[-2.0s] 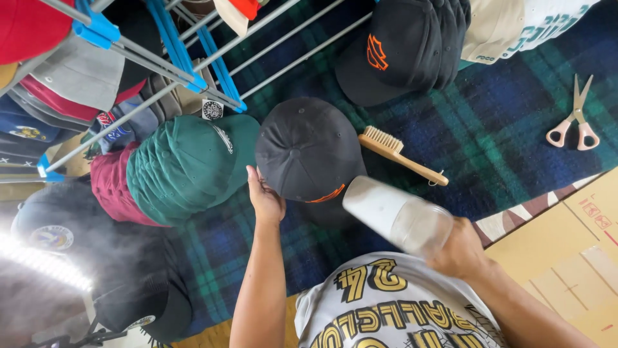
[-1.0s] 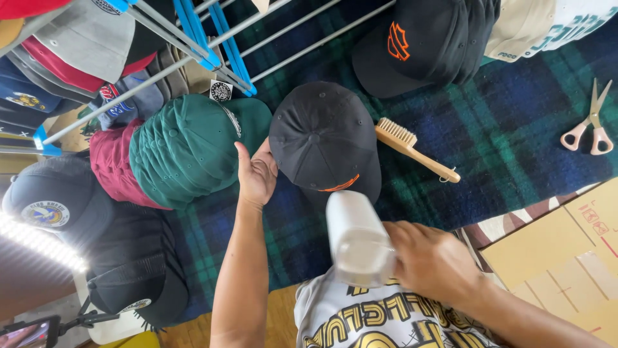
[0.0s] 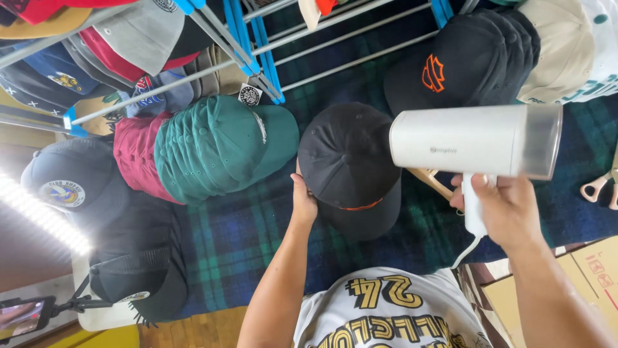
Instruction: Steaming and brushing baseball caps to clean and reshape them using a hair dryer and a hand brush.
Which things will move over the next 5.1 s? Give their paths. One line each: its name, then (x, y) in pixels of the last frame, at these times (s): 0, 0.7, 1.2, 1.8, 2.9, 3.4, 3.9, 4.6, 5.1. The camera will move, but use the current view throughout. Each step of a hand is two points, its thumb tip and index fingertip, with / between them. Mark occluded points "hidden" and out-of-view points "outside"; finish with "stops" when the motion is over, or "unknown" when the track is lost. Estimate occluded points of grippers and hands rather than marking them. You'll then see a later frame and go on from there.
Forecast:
white handheld steamer (hair dryer style): (475, 145) (545, 168) (538, 162) (532, 162) stops
wooden hand brush: (431, 180) (431, 180) (431, 180) (402, 146) (420, 174) (429, 180) (380, 146) (384, 89) (335, 102)
left hand: (292, 177)/(305, 149) (296, 180)/(314, 155) (324, 202)/(309, 169) (344, 215)/(332, 196) (344, 212)/(333, 195) (344, 210)/(334, 193) (339, 213)/(326, 185) (341, 213)/(329, 197) (339, 212)/(327, 193)
right hand: (474, 170)/(462, 170) (531, 191)/(522, 191) (521, 181)/(542, 196) (419, 171)/(409, 148) (431, 192)/(430, 170) (437, 203)/(440, 176) (412, 163)/(396, 142) (407, 86)/(396, 74) (343, 95)/(348, 107)

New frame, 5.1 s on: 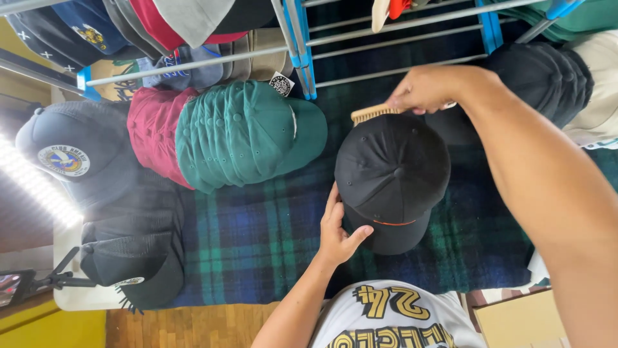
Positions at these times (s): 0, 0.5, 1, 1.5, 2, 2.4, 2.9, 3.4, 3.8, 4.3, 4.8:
wooden hand brush: (382, 111) (445, 172) (453, 220) (353, 235) (500, 209) (372, 126) (335, 174) (367, 245) (477, 219) (486, 205) (482, 166)
left hand: (371, 225)/(357, 203) (366, 225)/(356, 197) (343, 212)/(350, 217) (298, 204)/(331, 192) (377, 231)/(337, 184) (381, 235)/(339, 184) (335, 225)/(321, 179) (290, 204)/(316, 176) (330, 214)/(336, 188) (372, 232)/(344, 191) (374, 233)/(344, 191)
right hand: (392, 105)/(392, 118) (456, 193)/(462, 169) (462, 232)/(461, 218) (366, 247)/(345, 231) (510, 231)/(515, 209) (403, 118)/(382, 124) (328, 182)/(341, 189) (379, 258)/(360, 241) (471, 238)/(478, 215) (467, 223)/(474, 197) (460, 168)/(444, 148)

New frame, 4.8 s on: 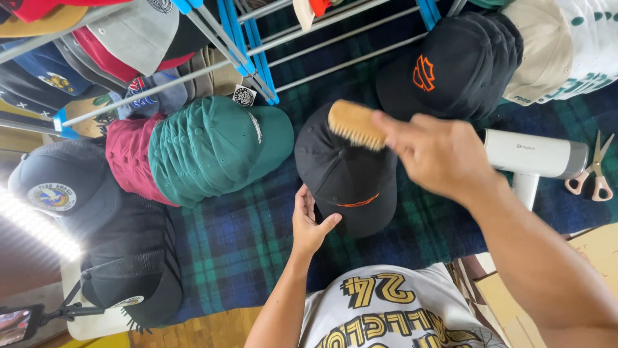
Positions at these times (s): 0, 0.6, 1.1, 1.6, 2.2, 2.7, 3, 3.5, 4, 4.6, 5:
wooden hand brush: (365, 127) (421, 146) (432, 155) (433, 176) stops
black cap with orange logo: (347, 168) (346, 164) (346, 163) (350, 167) (341, 164) (352, 186) (359, 206) (342, 178) (363, 197) (369, 211) (375, 181)
left hand: (344, 217)/(312, 182) (342, 216)/(311, 180) (336, 213)/(308, 186) (321, 213)/(323, 209) (272, 173)/(291, 128) (279, 227)/(280, 135) (330, 268)/(306, 187) (301, 245)/(281, 243) (307, 243)/(324, 228) (315, 218)/(322, 210) (250, 203)/(308, 173)
right hand: (392, 138)/(373, 122) (439, 160)/(433, 146) (443, 184)/(442, 157) (396, 189)/(395, 168) (393, 142)/(372, 96) (446, 129)/(401, 110) (460, 130)/(407, 134) (416, 211)/(398, 152) (419, 214)/(417, 174) (439, 263)/(417, 205) (444, 224)/(421, 177)

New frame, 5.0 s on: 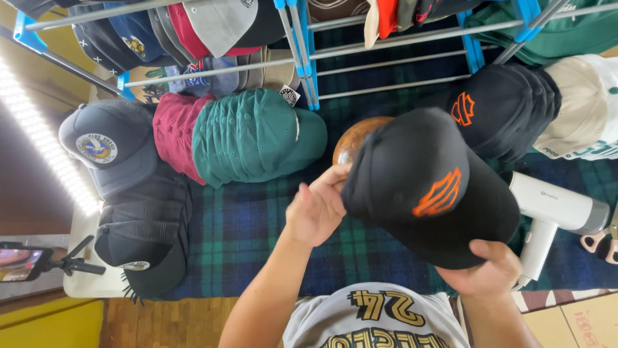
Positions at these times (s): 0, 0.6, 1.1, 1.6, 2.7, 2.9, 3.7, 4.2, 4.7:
black cap with orange logo: (425, 186) (397, 189) (358, 194) (279, 196) (216, 220) stops
black cap with orange logo: (478, 109) (478, 109) (478, 109) (478, 109) (478, 109) (478, 109) (470, 110) (545, 138) (430, 146)
left hand: (303, 185)/(358, 170) (337, 202)/(326, 168) (311, 210)/(317, 188) (288, 237)/(276, 232) (266, 248)/(263, 257) (319, 238)/(314, 232) (404, 193)/(388, 151) (398, 195)/(367, 131) (362, 215)/(439, 186)
right hand: (476, 243)/(457, 197) (436, 234)/(436, 190) (413, 234)/(411, 195) (349, 241)/(350, 201) (276, 244)/(267, 211) (347, 282)/(328, 251) (467, 105)/(532, 67) outside (420, 231)/(454, 190)

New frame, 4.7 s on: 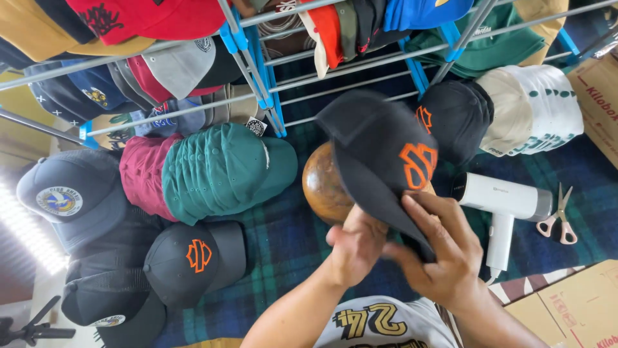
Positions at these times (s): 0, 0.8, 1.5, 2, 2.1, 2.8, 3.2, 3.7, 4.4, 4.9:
black cap with orange logo: (384, 162) (350, 171) (351, 194) (347, 190) (347, 189) (349, 190) (351, 188) (351, 197) (351, 198) (348, 188)
left hand: (329, 234)/(396, 198) (304, 145)/(309, 132) (299, 171)/(304, 129) (304, 210)/(289, 152) (347, 232)/(288, 168) (312, 132)/(341, 126) (315, 146)/(335, 130) (371, 141)/(372, 133) (378, 140)/(374, 144) (301, 146)/(324, 132)
right hand: (385, 242)/(409, 200) (400, 216)/(368, 208) (395, 170)/(383, 117) (390, 171)/(367, 125) (397, 183)/(374, 135) (380, 125)/(339, 124) (388, 160)/(362, 131) (391, 159)/(369, 135) (370, 164)/(381, 131) (389, 185)/(377, 137)

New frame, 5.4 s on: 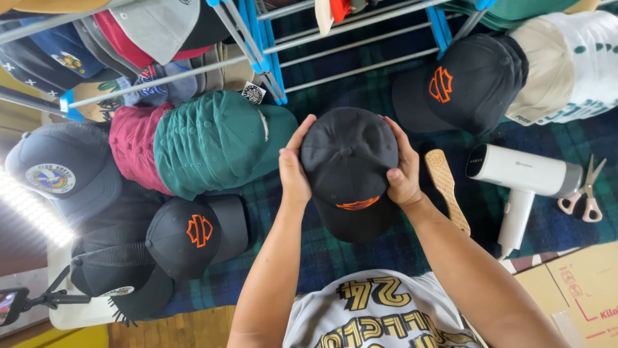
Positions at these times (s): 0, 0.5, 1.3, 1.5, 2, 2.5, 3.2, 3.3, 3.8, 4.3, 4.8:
wooden hand brush: (444, 186) (444, 186) (444, 186) (476, 206) (430, 155) (401, 126) (405, 128) (407, 152) (359, 110) (408, 151) (415, 180)
left hand: (283, 149)/(316, 116) (280, 155)/(310, 121) (280, 147)/(312, 121) (289, 134)/(307, 113) (350, 88)/(372, 107) (320, 87)/(352, 94) (293, 121)/(332, 108) (286, 124)/(330, 110) (361, 222)/(286, 163) (352, 218)/(290, 166) (354, 231)/(309, 198)
right hand: (390, 180)/(384, 117) (401, 169)/(385, 115) (401, 135)/(386, 115) (404, 154)/(410, 132) (430, 177)/(429, 152) (397, 134)/(380, 117) (412, 141)/(405, 125) (412, 162)/(407, 148) (379, 113)/(366, 102) (423, 173)/(426, 152) (424, 198)/(427, 180)

